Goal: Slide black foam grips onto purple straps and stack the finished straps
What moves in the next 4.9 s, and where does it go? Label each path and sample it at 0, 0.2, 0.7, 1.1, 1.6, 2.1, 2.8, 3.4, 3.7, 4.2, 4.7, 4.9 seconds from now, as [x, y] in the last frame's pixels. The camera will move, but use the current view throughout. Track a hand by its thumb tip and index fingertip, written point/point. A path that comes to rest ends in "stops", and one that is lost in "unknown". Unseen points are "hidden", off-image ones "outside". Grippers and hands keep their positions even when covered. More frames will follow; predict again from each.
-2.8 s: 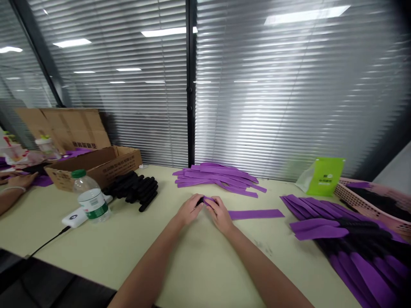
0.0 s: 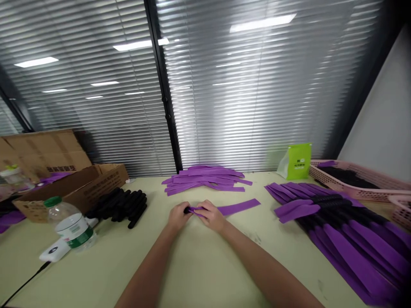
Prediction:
purple strap: [225, 210] [224, 210] [223, 212] [222, 212] [221, 213] [220, 212] [219, 213] [218, 214] [216, 214] [215, 215] stops

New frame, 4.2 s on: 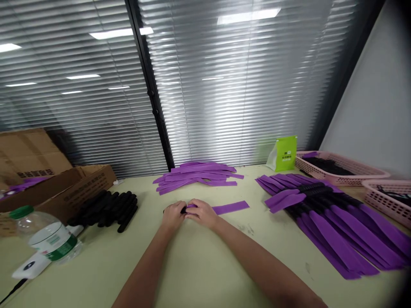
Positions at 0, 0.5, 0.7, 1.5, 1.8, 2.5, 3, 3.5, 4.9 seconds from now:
purple strap: [209, 210] [207, 211] [206, 210] [203, 211] [203, 211] [199, 211] [200, 204] [210, 206] [203, 203]
black foam grip: [175, 210] [176, 213] [176, 212] [176, 213] [174, 212] [176, 213] [185, 204] [191, 208] [191, 206]
left hand: [184, 211]/[185, 210] [185, 212]/[186, 211] [186, 213]/[188, 212] [186, 213]/[187, 211] [183, 211]/[184, 210] [186, 214]/[187, 212] [179, 206]/[176, 206] [185, 212]/[184, 210] [182, 212]/[177, 215]
right hand: [186, 217]/[184, 212] [187, 216]/[184, 213] [187, 217]/[185, 214] [186, 216]/[184, 215] [186, 219]/[185, 212] [186, 217]/[185, 216] [193, 205]/[193, 201] [194, 207]/[190, 206] [197, 208]/[199, 203]

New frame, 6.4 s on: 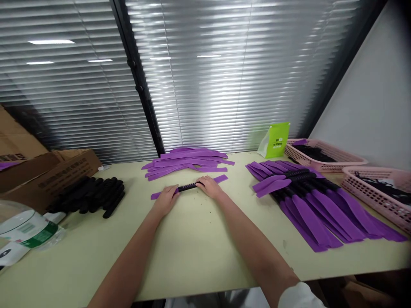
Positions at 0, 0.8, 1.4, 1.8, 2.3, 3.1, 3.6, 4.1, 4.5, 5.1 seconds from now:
left hand: [177, 193]/[179, 186] [173, 194]/[174, 197] [176, 193]/[178, 193] [178, 193]/[178, 196] [178, 195]/[176, 195] [153, 181]/[160, 183] [159, 184]/[158, 182] [180, 194]/[180, 191] [181, 195]/[182, 191] [163, 190]/[166, 185]
right hand: [196, 184]/[195, 183] [195, 193]/[195, 189] [194, 193]/[194, 189] [195, 192]/[195, 189] [195, 192]/[196, 189] [217, 169]/[211, 170] [206, 178]/[205, 177] [197, 192]/[197, 188] [196, 198]/[199, 189] [197, 196]/[198, 191]

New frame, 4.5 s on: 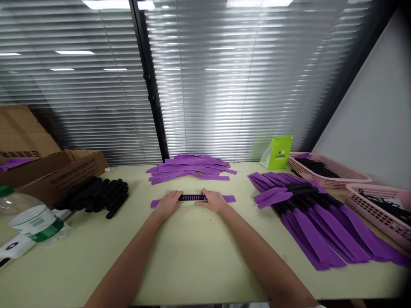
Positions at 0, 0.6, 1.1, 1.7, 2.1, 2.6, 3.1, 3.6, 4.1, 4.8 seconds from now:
left hand: [182, 200]/[184, 196] [166, 194]/[168, 189] [165, 197]/[168, 190] [140, 187]/[139, 185] [138, 185]/[140, 185] [187, 204]/[189, 199] [186, 204]/[186, 201] [120, 186]/[137, 183] [124, 187]/[131, 185] [162, 196]/[162, 186]
right hand: [197, 204]/[201, 196] [198, 202]/[199, 198] [200, 203]/[201, 200] [250, 177]/[240, 176] [257, 181]/[244, 186] [234, 176]/[225, 179] [222, 181]/[219, 185] [253, 178]/[244, 175] [234, 181]/[233, 176] [199, 203]/[198, 198]

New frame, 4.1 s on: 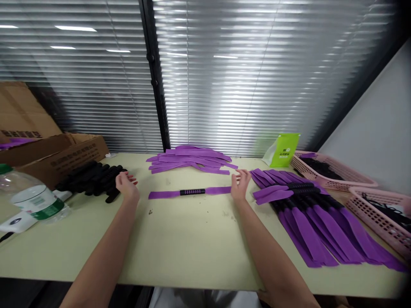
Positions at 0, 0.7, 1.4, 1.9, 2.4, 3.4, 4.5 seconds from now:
purple strap: [192, 192] [193, 192] [192, 189] outside [304, 189] [304, 196] [304, 195]
black foam grip: [192, 192] [193, 192] [192, 189] outside [305, 190] [305, 196] [305, 195]
left hand: [123, 173]/[131, 172] [162, 185]/[161, 176] [155, 179]/[154, 171] [158, 180]/[154, 174] [160, 181]/[156, 175] stops
right hand: [234, 175]/[234, 171] [198, 195]/[197, 190] [194, 190]/[192, 186] [393, 152]/[408, 137] [320, 201]/[310, 192] [314, 201]/[310, 190] [318, 181]/[318, 180]

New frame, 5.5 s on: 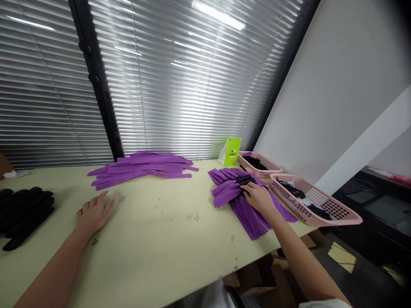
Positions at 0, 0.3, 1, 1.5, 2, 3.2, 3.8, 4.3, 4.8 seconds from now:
purple strap: [246, 186] [246, 186] [208, 198] [203, 200] [205, 201] [247, 187] stops
black foam grip: [246, 186] [246, 186] [208, 198] [203, 200] [205, 201] [247, 187] stops
right hand: [244, 192]/[240, 188] [249, 191]/[244, 186] [212, 200]/[203, 197] [205, 201]/[198, 200] [210, 201]/[202, 199] [251, 190]/[245, 185] [253, 188]/[247, 180] [257, 179]/[258, 183] [253, 179]/[252, 177]

